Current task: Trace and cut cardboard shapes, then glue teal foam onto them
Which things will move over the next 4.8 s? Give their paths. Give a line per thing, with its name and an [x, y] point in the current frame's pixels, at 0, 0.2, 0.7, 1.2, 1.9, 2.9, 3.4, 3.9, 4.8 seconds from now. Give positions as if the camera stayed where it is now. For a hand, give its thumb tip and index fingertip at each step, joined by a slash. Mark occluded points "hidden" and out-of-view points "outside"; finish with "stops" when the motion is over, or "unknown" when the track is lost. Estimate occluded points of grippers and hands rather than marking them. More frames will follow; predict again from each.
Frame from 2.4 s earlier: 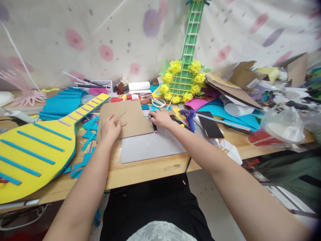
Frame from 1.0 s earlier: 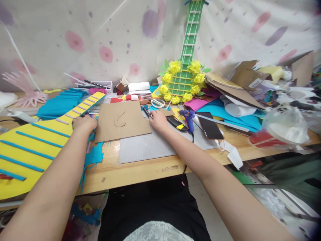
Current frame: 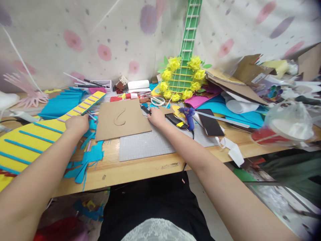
black marker pen: [146, 110] [147, 110] [143, 108] [137, 117] [139, 117] [134, 109] [146, 103] [141, 104] [141, 104]
black marker cap: hidden hidden [79, 110] [119, 117] [129, 115] [127, 104] [142, 98] [141, 100] hidden
large cardboard sheet: [123, 119] [123, 119] [123, 119] [123, 119] [123, 119] [123, 119] [123, 119] [124, 118] [127, 127]
left hand: [87, 119]/[86, 120] [89, 121]/[86, 122] [87, 113]/[84, 111] [116, 113]/[116, 118] [129, 111]/[127, 116] [129, 96]/[127, 101] [129, 127]/[130, 118] [125, 124]/[120, 112] [111, 118]/[96, 99]
right hand: [149, 114]/[150, 112] [150, 114]/[150, 112] [146, 110]/[147, 110] [140, 118]/[142, 119] [143, 118]/[145, 118] [137, 111]/[141, 113] [153, 112]/[150, 104] [135, 136]/[138, 115] [151, 131]/[143, 108]

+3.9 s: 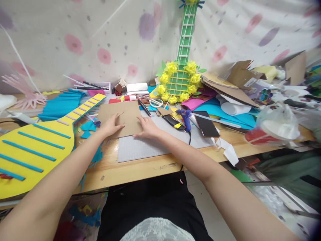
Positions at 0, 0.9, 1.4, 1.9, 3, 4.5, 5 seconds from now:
large cardboard sheet: [124, 119] [126, 128] [126, 125] [126, 127] [122, 131] stops
black and yellow utility knife: [174, 123] [172, 121] [170, 120] hidden [143, 117] [142, 120] [145, 124]
left hand: [124, 125]/[119, 113] [110, 120]/[96, 100] [124, 121]/[115, 109] [133, 130]/[134, 122] [132, 126]/[130, 120] stops
right hand: [134, 137]/[137, 117] [150, 132]/[141, 110] [167, 116]/[165, 115] unknown

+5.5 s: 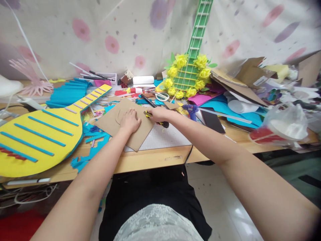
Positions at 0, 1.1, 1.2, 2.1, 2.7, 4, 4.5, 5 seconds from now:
large cardboard sheet: [126, 123] [126, 123] [126, 123] [128, 124] [126, 126] [128, 124] [152, 66] [146, 70]
black and yellow utility knife: [156, 120] [162, 121] [163, 122] [169, 112] [178, 116] stops
fan-shaped cardboard piece: hidden hidden hidden [152, 116] [149, 118] [164, 119] stops
small curved cardboard template: [119, 116] [119, 116] [119, 116] [119, 116] [119, 116] [124, 109] [110, 104] [110, 105]
left hand: [139, 118]/[136, 111] [138, 117]/[136, 112] [138, 117]/[136, 111] [136, 120]/[135, 113] [136, 123]/[137, 116] [123, 115]/[122, 105] [112, 109]/[107, 99] [112, 110]/[109, 100]
right hand: [151, 118]/[149, 116] [165, 124]/[157, 119] [166, 124]/[158, 119] [168, 115]/[163, 107] [151, 111]/[155, 112] [143, 122]/[143, 117] [163, 87]/[162, 82] unknown

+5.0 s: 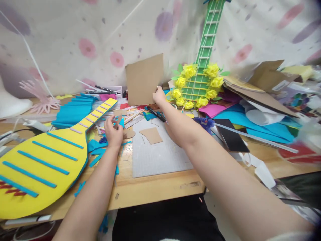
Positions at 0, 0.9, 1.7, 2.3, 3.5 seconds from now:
large cardboard sheet: [154, 84] [146, 89] stops
fan-shaped cardboard piece: [169, 132] [178, 138] [166, 138] [158, 135] [155, 132]
small four-sided cardboard scrap: [151, 135] [151, 135] [133, 116] [132, 118] [132, 118]
small curved cardboard template: [116, 122] [116, 116] [139, 134] stops
left hand: [118, 126]/[116, 116] [120, 115]/[118, 111] [137, 122]/[136, 121] [154, 129]/[151, 123] [154, 130]/[151, 128]

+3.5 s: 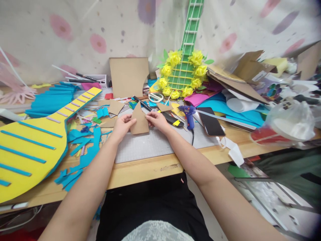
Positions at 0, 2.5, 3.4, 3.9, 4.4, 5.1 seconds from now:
white-handled scissors: [155, 97] [157, 103] [135, 100] [141, 105] [152, 113] [158, 111]
fan-shaped cardboard piece: [139, 120] [130, 117] [135, 126] stops
small curved cardboard template: [124, 123] [124, 123] [131, 107] [96, 107] hidden hidden
left hand: [137, 118]/[135, 116] [128, 118]/[125, 110] [141, 105]/[137, 102] [110, 117]/[97, 99] [113, 124]/[104, 118] [123, 119]/[117, 118]
right hand: [145, 116]/[146, 118] [155, 102]/[163, 100] [127, 100]/[136, 106] [133, 109]/[143, 110] [148, 113]/[153, 113] [154, 111]/[160, 111]

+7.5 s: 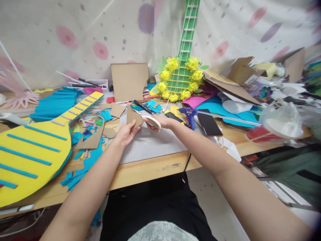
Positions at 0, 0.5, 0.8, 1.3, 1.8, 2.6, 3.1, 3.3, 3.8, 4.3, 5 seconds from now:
white-handled scissors: [147, 119] [150, 119] [148, 118] [149, 116] [147, 115] [151, 112] [148, 118] [147, 121] [144, 121] stops
fan-shaped cardboard piece: [133, 118] [138, 119] [136, 119] [138, 119] [137, 119] [131, 117] [123, 112] stops
left hand: [136, 121]/[137, 118] [139, 122]/[142, 119] [138, 121]/[141, 118] [140, 121]/[142, 118] [140, 121]/[143, 118] [136, 121]/[131, 115] [131, 117]/[128, 111] [129, 118]/[125, 111] [130, 119]/[126, 112] [131, 119]/[126, 114] [133, 120]/[130, 115]
right hand: [141, 118]/[149, 126] [142, 117]/[150, 126] [139, 113]/[145, 123] [139, 110]/[147, 124] [138, 109]/[144, 120] [145, 108]/[149, 118] unknown

